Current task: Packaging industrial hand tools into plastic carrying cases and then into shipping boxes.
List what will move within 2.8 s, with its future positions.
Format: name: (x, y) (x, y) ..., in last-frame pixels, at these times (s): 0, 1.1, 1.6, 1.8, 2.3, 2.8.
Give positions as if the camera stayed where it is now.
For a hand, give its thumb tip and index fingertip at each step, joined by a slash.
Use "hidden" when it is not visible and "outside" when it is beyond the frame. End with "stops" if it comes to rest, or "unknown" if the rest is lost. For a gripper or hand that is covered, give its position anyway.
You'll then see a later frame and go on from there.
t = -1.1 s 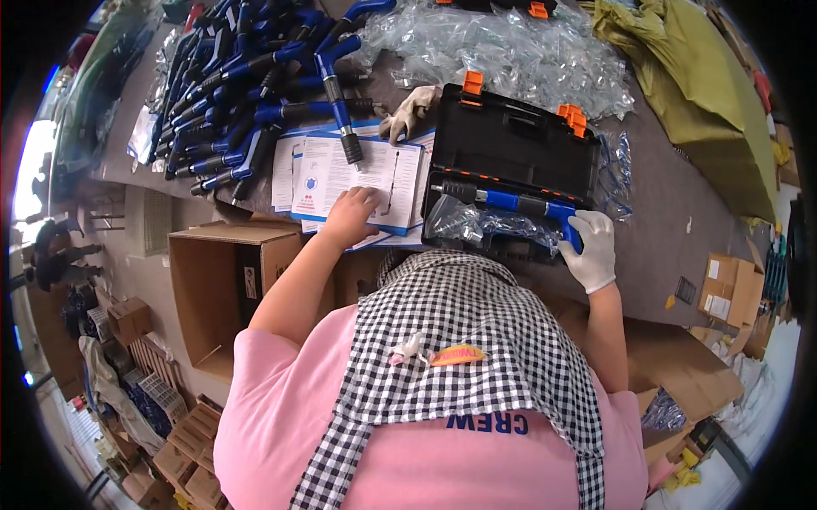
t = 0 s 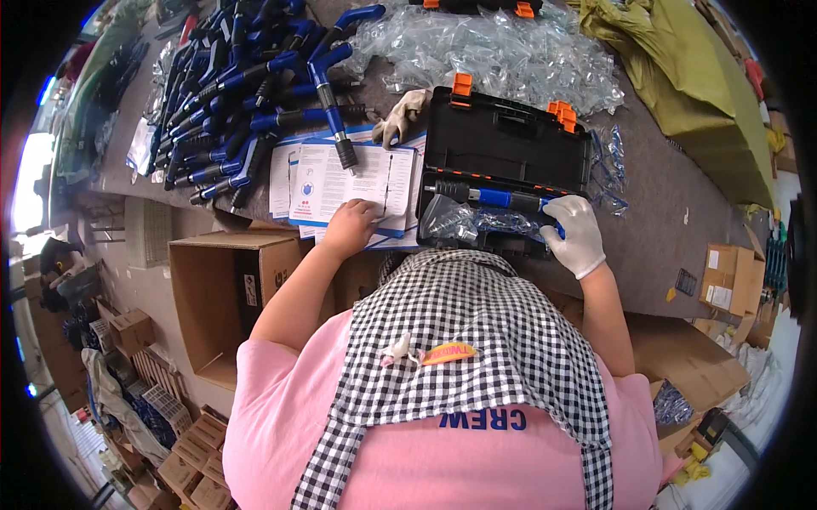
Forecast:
black plastic carrying case with orange latches: (502, 180) (502, 181) (504, 188) (505, 189) (507, 214) (496, 211)
white and blue instruction sheet: (352, 186) (507, 184) (510, 181) (510, 177) hidden hidden
left hand: (372, 229)/(375, 214) (500, 203)/(503, 176) (457, 97)/(433, 87) (458, 98)/(439, 101) (447, 247)/(451, 217) (481, 234)/(482, 225)
right hand: (549, 227)/(549, 211) (561, 196)/(574, 183) (526, 224)/(528, 219) (524, 225)/(526, 222) (544, 256)/(552, 236) (553, 259)/(558, 229)

